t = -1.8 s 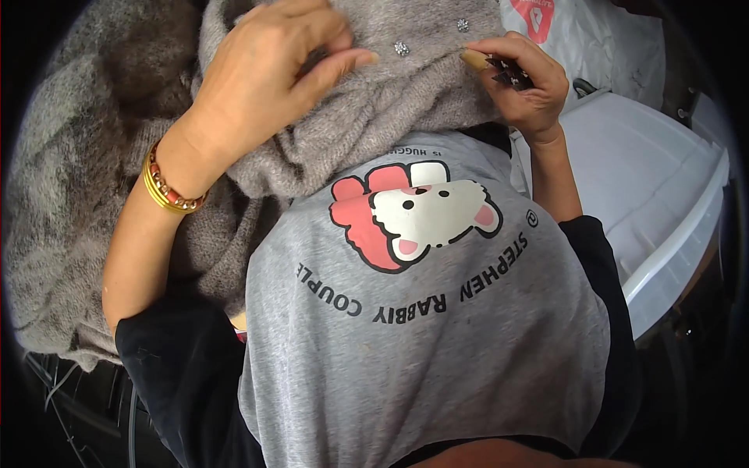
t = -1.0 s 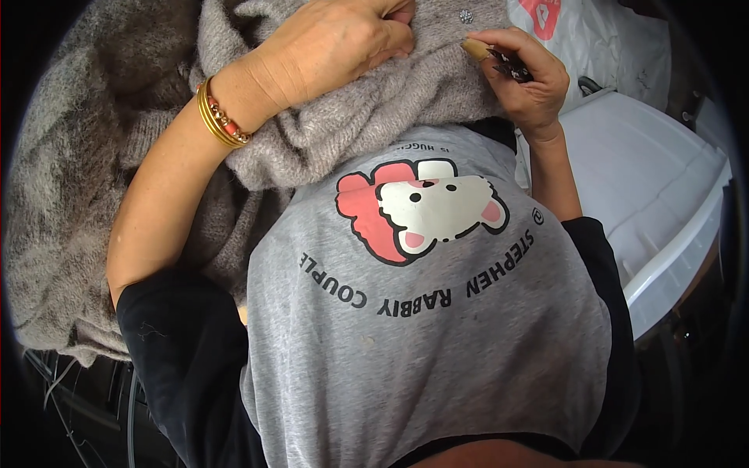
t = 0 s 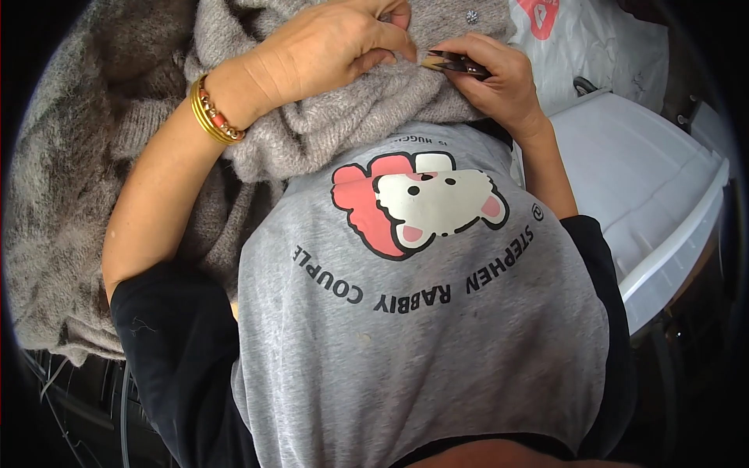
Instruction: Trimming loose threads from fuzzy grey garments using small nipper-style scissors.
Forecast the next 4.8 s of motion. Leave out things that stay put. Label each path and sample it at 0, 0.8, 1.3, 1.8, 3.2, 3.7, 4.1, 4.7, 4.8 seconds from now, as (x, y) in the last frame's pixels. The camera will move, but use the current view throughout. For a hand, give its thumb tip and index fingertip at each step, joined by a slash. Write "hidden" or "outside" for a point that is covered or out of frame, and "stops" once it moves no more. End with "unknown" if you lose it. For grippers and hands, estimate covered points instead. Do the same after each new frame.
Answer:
small black thread nippers: (459, 64) (465, 62) (464, 61) (464, 58) (497, 56) (494, 43) (492, 42) stops
fuzzy grey sweater with jeweled buttons: (357, 99) (360, 83) (357, 92) (351, 83) (349, 10) outside outside stops
left hand: (386, 57)/(416, 51) (410, 18)/(410, 18) (391, 49)/(442, 38) (390, 39)/(409, 26) (453, 23)/(451, 16) (451, 20)/(446, 9) (452, 19)/(446, 11) (461, 6)/(453, 4) (459, 1)/outside
right hand: (452, 68)/(442, 47) (452, 66)/(447, 46) (452, 64)/(447, 44) (453, 61)/(447, 43) (474, 46)/(477, 46) (468, 32)/(470, 30) stops

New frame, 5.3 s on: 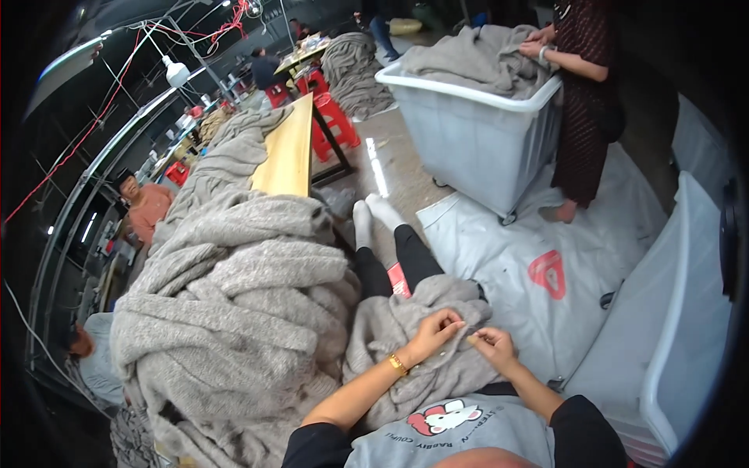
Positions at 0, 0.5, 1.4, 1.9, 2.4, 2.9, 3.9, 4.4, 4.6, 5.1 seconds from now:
small black thread nippers: (486, 339) (491, 321) (480, 296) (470, 301) (468, 300) (474, 313) (480, 320) (494, 323) (488, 323) (480, 306)
fuzzy grey sweater with jeweled buttons: (410, 339) (433, 350) (433, 349) (428, 358) (429, 359) (430, 360) (432, 363) (436, 370) (436, 370) (435, 356)
left hand: (461, 325)/(458, 326) (463, 309)/(461, 309) (444, 287)/(442, 288) (444, 284)/(441, 287) (448, 292)/(449, 291) (458, 303)/(458, 307) (462, 312)/(462, 313) (462, 332)/(457, 321) (458, 334)/(451, 316) (456, 310)/(461, 305)
right hand: (472, 340)/(472, 340) (478, 322)/(476, 316) (471, 303)/(468, 286) (468, 307)/(458, 290) (472, 304)/(461, 293) (473, 319)/(461, 309) (479, 329)/(470, 323) (486, 332)/(482, 327) (481, 331)/(475, 329) (467, 315)/(461, 298)

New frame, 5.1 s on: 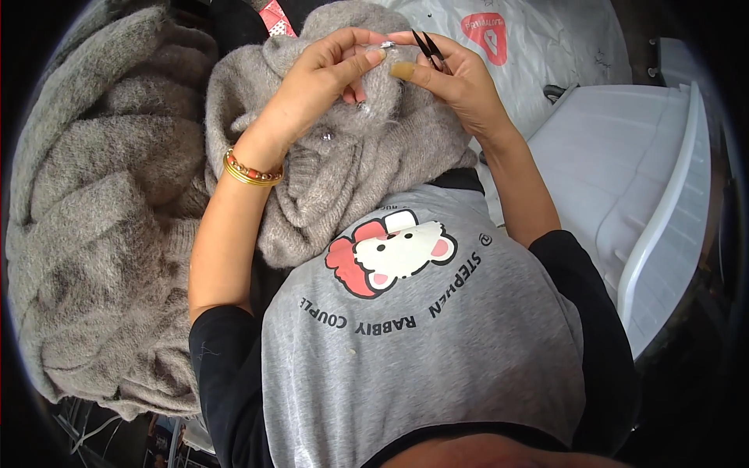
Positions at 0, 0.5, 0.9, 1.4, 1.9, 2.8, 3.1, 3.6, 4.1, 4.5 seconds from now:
small black thread nippers: (431, 53) (428, 49) (433, 53) (436, 55) (431, 66) (427, 70) (427, 72) (431, 73) (429, 43) (460, 21)
fuzzy grey sweater with jeweled buttons: (349, 140) (347, 141) (344, 145) (344, 146) (344, 148) (347, 149) (346, 150) (345, 150) (343, 152) (337, 151)
left hand: (382, 56)/(388, 47) (374, 53)/(384, 36) (377, 52)/(385, 42) (384, 58)/(388, 45) (381, 62)/(386, 48) (385, 65)/(391, 51) (382, 68)/(390, 51) (388, 69)/(395, 53) (375, 54)/(380, 41) (280, 124)/(268, 91)
right hand: (406, 65)/(391, 36) (400, 57)/(390, 52) (404, 61)/(393, 48) (404, 63)/(398, 48) (418, 72)/(410, 51) (420, 77)/(407, 53) (418, 76)/(407, 55) (419, 75)/(409, 54) (414, 57)/(400, 41) (438, 25)/(430, 17)

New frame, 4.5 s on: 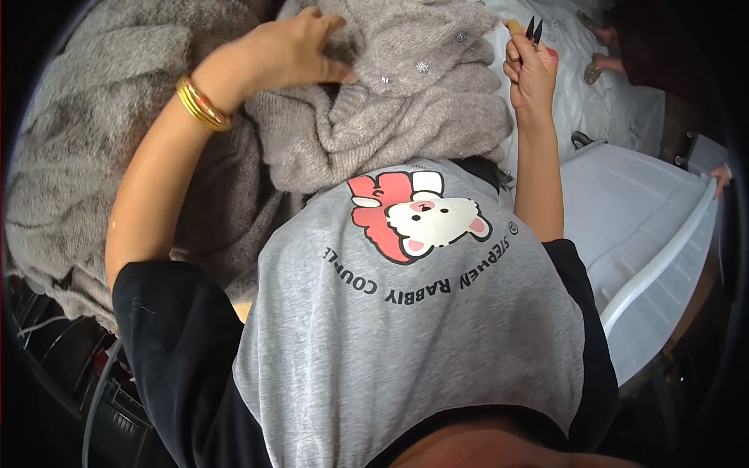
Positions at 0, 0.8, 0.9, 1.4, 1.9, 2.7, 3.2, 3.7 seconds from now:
small black thread nippers: (532, 35) hidden hidden hidden hidden hidden (698, 144) (599, 70)
fuzzy grey sweater with jeweled buttons: (386, 99) (389, 118) (400, 104) (412, 108) (399, 91) (441, 74) (429, 29) hidden
right hand: (513, 31)/(507, 22) outside outside outside outside unknown

